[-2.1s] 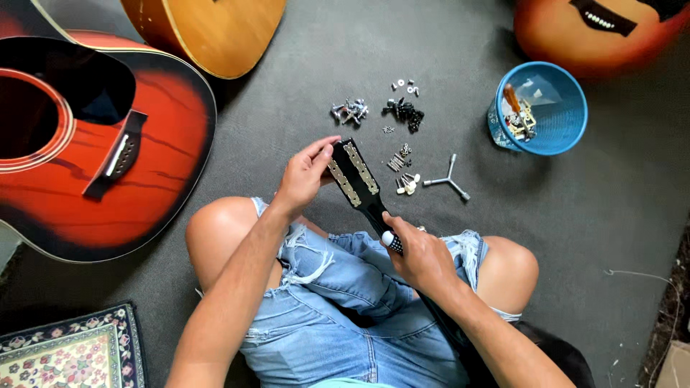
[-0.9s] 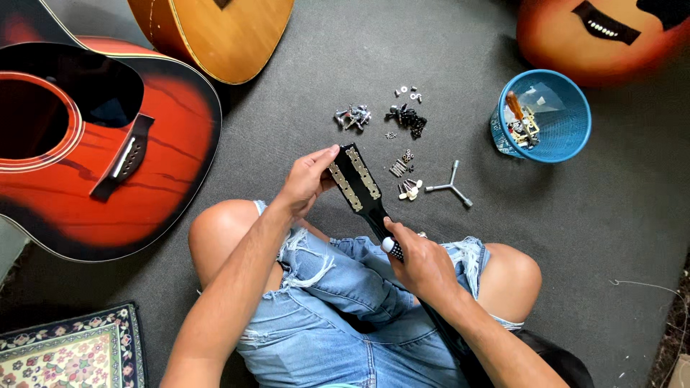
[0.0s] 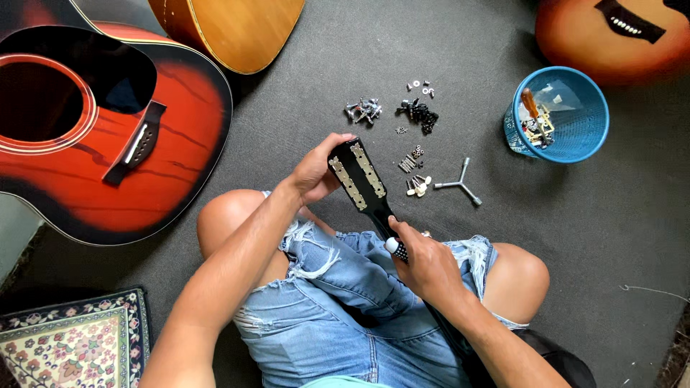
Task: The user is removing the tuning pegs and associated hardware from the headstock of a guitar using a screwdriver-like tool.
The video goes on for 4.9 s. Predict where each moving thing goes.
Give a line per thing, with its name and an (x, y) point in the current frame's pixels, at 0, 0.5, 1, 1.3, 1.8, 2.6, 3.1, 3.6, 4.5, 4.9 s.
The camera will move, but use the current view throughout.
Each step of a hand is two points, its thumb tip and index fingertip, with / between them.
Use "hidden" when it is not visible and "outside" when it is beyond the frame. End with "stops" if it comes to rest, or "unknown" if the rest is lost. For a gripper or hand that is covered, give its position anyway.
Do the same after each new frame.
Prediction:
black acoustic guitar: (438, 315) (437, 314) (437, 317) (438, 317) (439, 316) (440, 318) (440, 318) (440, 316) (444, 320) (449, 325)
American flag screwdriver: (397, 249) (395, 247) (396, 249) (394, 249) (398, 247) (398, 249) (399, 248) (400, 249) (409, 252) (412, 257)
left hand: (349, 138)/(358, 143) (344, 141)/(359, 144) (345, 142)/(354, 148) (345, 140)/(354, 147) (351, 134)/(357, 142) (350, 136)/(352, 147) (349, 137)/(353, 147) (349, 134)/(353, 142) (355, 158)/(360, 156) (360, 162)/(360, 162)

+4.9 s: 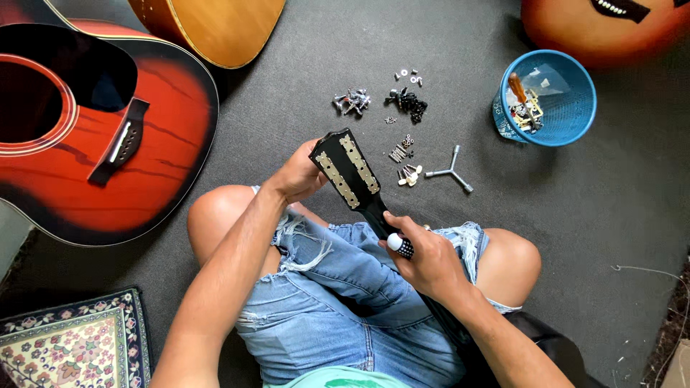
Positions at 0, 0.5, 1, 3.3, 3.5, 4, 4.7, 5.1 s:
black acoustic guitar: (439, 310) (437, 311) (437, 309) (480, 215) (481, 225) (434, 268) (423, 250) (421, 248)
American flag screwdriver: (401, 246) (398, 249) (400, 247) hidden hidden (518, 353) (488, 313) (490, 308)
left hand: (346, 153)/(346, 152) (342, 153)/(347, 144) (338, 151)/(346, 150) (281, 113)/(303, 108) (273, 114)/(301, 108) (253, 124)/(299, 103) (289, 134)/(290, 102) (278, 133)/(291, 103)

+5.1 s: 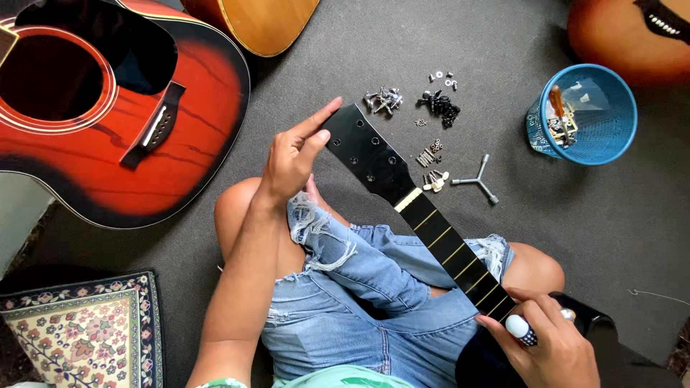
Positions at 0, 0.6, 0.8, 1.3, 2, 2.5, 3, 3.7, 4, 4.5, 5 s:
black acoustic guitar: (461, 265) (466, 270) (467, 269) (428, 197) (469, 262) (469, 261) (469, 263) (445, 257) (447, 256) (440, 255) (439, 256)
American flag screwdriver: (522, 330) (570, 286) (505, 190) (439, 249) hidden hidden hidden (394, 156) (394, 122) (389, 129) (383, 135)
left hand: (325, 135)/(340, 103) (329, 137)/(342, 102) (330, 134)/(344, 100) (335, 129)/(348, 97) (339, 130)/(350, 98) (339, 131)/(350, 99) (339, 131)/(350, 99) (342, 133)/(350, 100) (347, 141)/(350, 97) (343, 146)/(347, 96) (341, 146)/(344, 95)
right hand: (482, 319)/(513, 318) (569, 279)/(553, 242) (510, 188)/(494, 174) (411, 286)/(402, 283) (413, 371)/(421, 377) (373, 375)/(386, 370) (334, 375)/(354, 362) (399, 139)/(385, 161) (386, 116)/(391, 110) (377, 117)/(386, 122) (364, 130)/(373, 125)

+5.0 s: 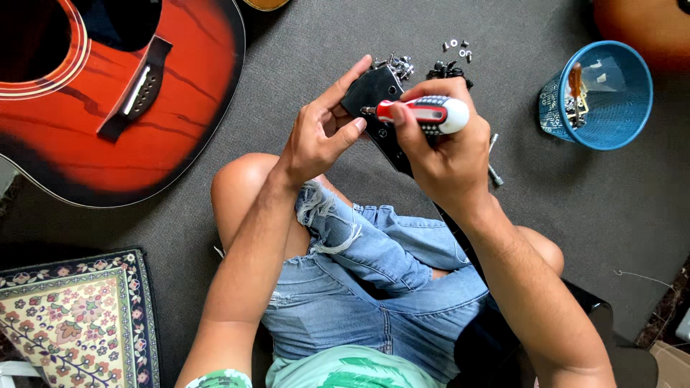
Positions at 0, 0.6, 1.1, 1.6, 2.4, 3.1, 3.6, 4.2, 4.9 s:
American flag screwdriver: (418, 113) (427, 97) (422, 99) (408, 107) (418, 102) (409, 111) (419, 103) (409, 117) (415, 106)
right hand: (397, 107)/(407, 100) (389, 102)/(385, 99) (380, 107)/(381, 101) (369, 113)/(370, 108) (377, 109)/(376, 105) (372, 119)/(369, 109) (380, 113)/(375, 110) (370, 124)/(369, 108) (370, 114)/(369, 98)

